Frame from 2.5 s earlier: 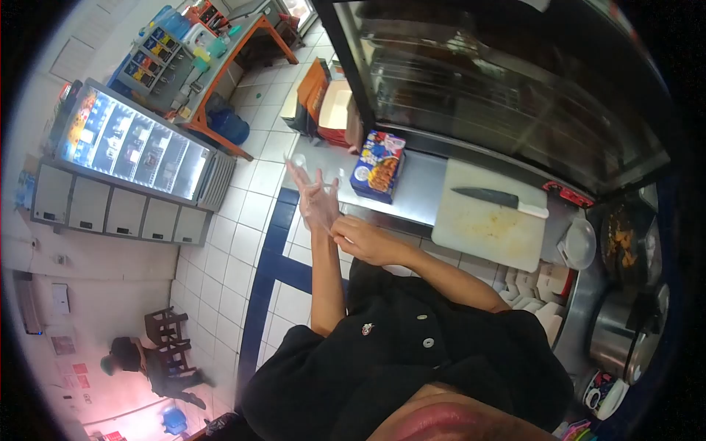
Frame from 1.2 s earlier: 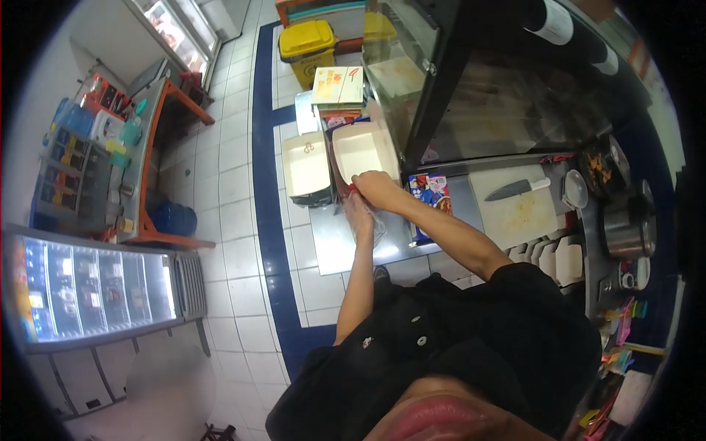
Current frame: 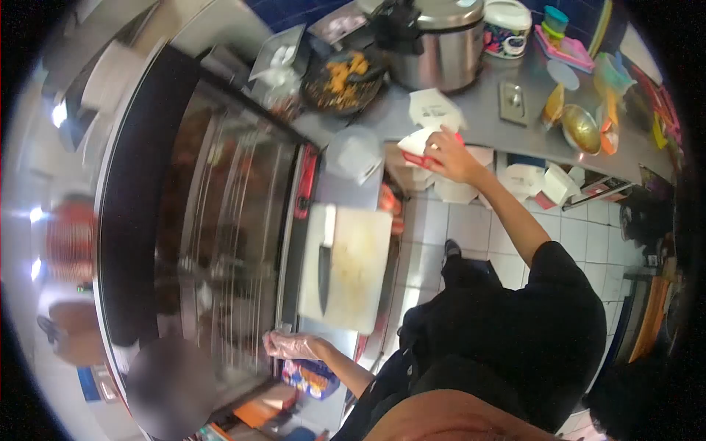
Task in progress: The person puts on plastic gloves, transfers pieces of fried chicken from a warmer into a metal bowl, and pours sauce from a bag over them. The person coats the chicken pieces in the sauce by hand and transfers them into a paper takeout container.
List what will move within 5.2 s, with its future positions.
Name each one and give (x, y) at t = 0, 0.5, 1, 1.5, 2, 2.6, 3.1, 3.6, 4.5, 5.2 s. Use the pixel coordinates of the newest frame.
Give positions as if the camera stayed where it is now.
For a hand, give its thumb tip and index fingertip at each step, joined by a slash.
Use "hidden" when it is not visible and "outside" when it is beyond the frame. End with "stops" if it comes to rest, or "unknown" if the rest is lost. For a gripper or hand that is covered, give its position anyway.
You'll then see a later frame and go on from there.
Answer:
large red and white takeout box: (428, 141) (444, 124) (460, 101) stops
paper-wrapped rice ball: hidden hidden hidden (348, 36) (331, 26) (479, 109) (452, 110) stops
sliding glass warmer door: (245, 187) (245, 187) (245, 187) (245, 187) (245, 187) (245, 187) (245, 187) (229, 207) (209, 311) (214, 326)
left hand: (270, 336)/(270, 334) (352, 175)/(345, 173) (343, 22)/(337, 24) (362, 27)/(356, 32) (318, 19)/(330, 19) (473, 90)/(457, 88) (334, 134)/(320, 142) (254, 117)/(251, 123) (224, 203)/(218, 212) (216, 196)/(200, 206)
right hand: (430, 160)/(432, 151) (484, 133)/(480, 131) (480, 120)/(477, 106) (501, 131)/(504, 122) (498, 106)/(497, 98) (478, 92)/(467, 98) (448, 114)/(444, 97) (442, 114)/(443, 103) (425, 122)/(420, 108) (413, 117)/(405, 106)

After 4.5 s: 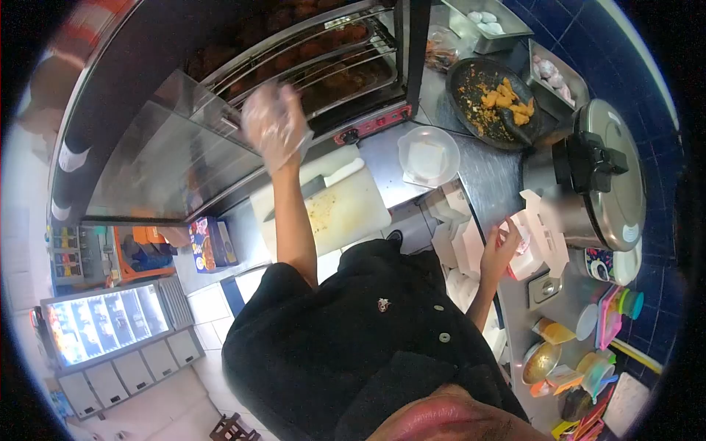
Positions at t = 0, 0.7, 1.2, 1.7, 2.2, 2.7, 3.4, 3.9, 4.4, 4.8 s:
fried chicken piece: hidden hidden hidden hidden hidden hidden (389, 134) (525, 211) (517, 210) (510, 222)
fried chicken piece: hidden hidden hidden hidden hidden hidden (377, 140) (508, 219) (502, 215) (521, 254)
left hand: (286, 90)/(271, 89) (293, 60)/(271, 49) (288, 58)/(271, 47) (291, 66)/(271, 54) (283, 78)/(279, 88) (291, 70)/(280, 76) (420, 169)/(413, 131) (535, 227)/(533, 220) (536, 237)/(531, 224) (544, 271)/(536, 267)
right hand: (495, 230)/(506, 219) (494, 218)/(503, 205) (487, 213)/(495, 200) (487, 213)/(495, 200) (494, 224)/(503, 211) (496, 222)/(503, 210) (518, 269)/(523, 263) (531, 318)/(533, 313) (552, 319)/(556, 312) (551, 316)/(554, 309)

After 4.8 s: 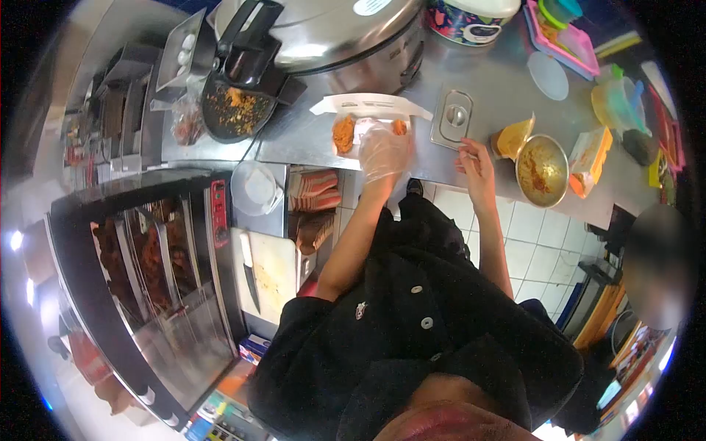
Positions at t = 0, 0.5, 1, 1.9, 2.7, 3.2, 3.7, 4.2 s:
large red and white takeout box: (371, 127) (371, 127) (371, 127) (371, 127) (373, 134) (402, 120) (532, 65) (533, 81)
white paper order slip: (147, 396) (147, 396) (145, 394) hidden hidden (422, 119) (551, 89) (551, 89)
left hand: (400, 134)/(392, 140) (245, 236)/(247, 234) (148, 408)/(149, 402) (327, 169)/(330, 170) (338, 132)/(339, 132) (366, 140)/(359, 127) (511, 70)/(509, 66) (472, 86)/(469, 81)
right hand: (464, 153)/(463, 140) (385, 171)/(384, 161) (275, 233)/(273, 224) (369, 124)/(366, 109) (411, 133)/(416, 128) (454, 110)/(449, 104) (559, 71)/(555, 64) (581, 117)/(583, 113)

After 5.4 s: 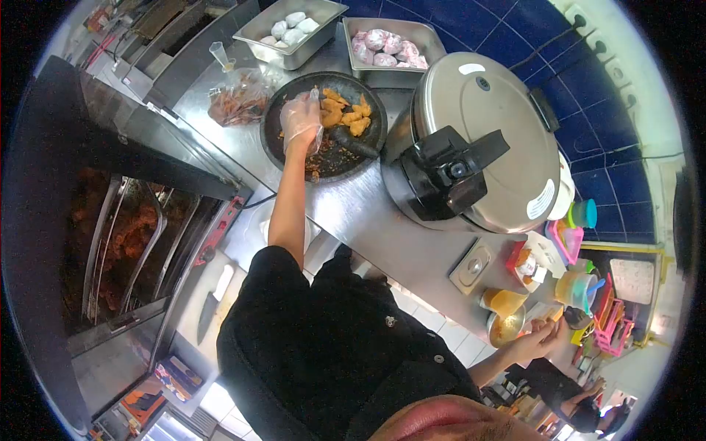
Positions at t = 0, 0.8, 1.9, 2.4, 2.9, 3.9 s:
left hand: (316, 96)/(312, 98) (257, 270)/(252, 262) (134, 286)/(153, 283) (138, 285)/(146, 274) (157, 295)/(168, 289) (131, 302)/(121, 284)
right hand: (552, 326)/(562, 318) outside (283, 374)/(277, 364) (274, 381)/(270, 370) (278, 384)/(274, 373) (272, 380)/(269, 370)

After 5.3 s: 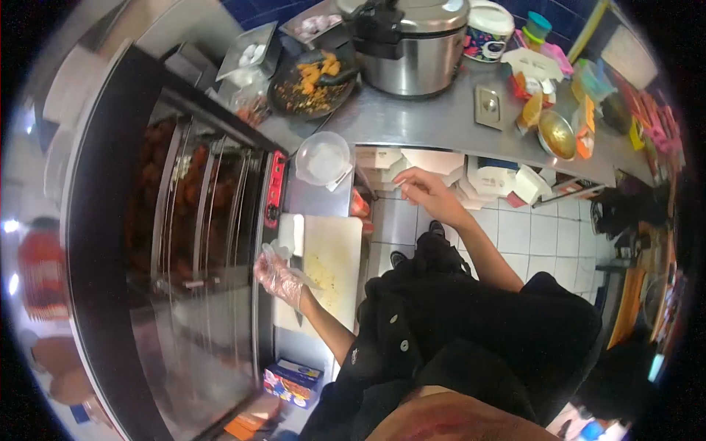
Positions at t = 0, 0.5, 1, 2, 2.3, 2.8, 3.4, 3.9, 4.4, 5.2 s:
metal mixing bowl: (557, 136) (557, 136) (557, 136) hidden hidden hidden (560, 135) (562, 144) (491, 144) (451, 116)
left hand: (272, 252)/(267, 255) (301, 191)/(295, 186) (381, 118)/(369, 118) (316, 363)/(310, 361) (320, 364)/(312, 360) (328, 329)/(322, 323) (363, 247)/(345, 244) (407, 155)/(391, 153) (430, 112)/(417, 107) (337, 92)/(334, 91)
right hand: (404, 189)/(396, 183) (457, 172)/(451, 165) (543, 157)/(540, 158) (436, 214)/(428, 208) (460, 220)/(454, 217) (528, 218)/(522, 217) (568, 160)/(559, 165) (568, 169)/(565, 165) (512, 162)/(509, 160) (492, 129)/(482, 133)

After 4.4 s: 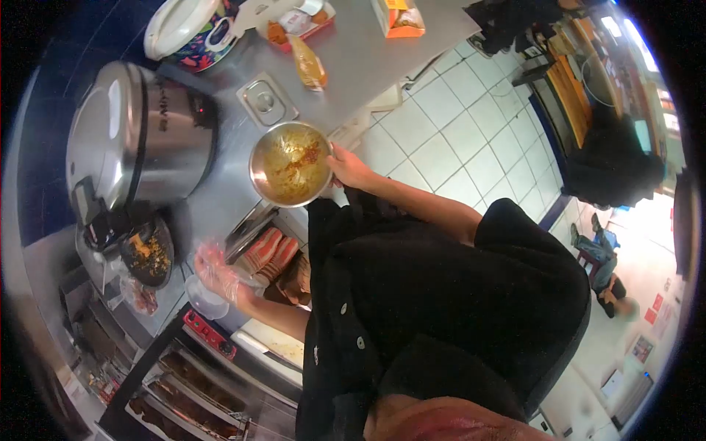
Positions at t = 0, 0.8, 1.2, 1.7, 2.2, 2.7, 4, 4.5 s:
metal mixing bowl: (291, 164) (237, 169) stops
small red and white takeout box: hidden hidden hidden hidden (410, 60) (401, 64) (411, 66) (444, 80)
left hand: (210, 249)/(201, 246) (158, 280)/(157, 275) (205, 257)/(218, 258) (355, 145)/(358, 153) (387, 145)/(388, 151) (387, 154)/(388, 159) (413, 87)/(410, 82) (433, 111)/(430, 108)
right hand: (327, 157)/(325, 149) (279, 145)/(279, 147) (361, 171)/(362, 176) (432, 142)/(431, 144) (408, 69)/(406, 66) (395, 69)/(394, 67) (413, 76)/(409, 72) (451, 99)/(451, 88)

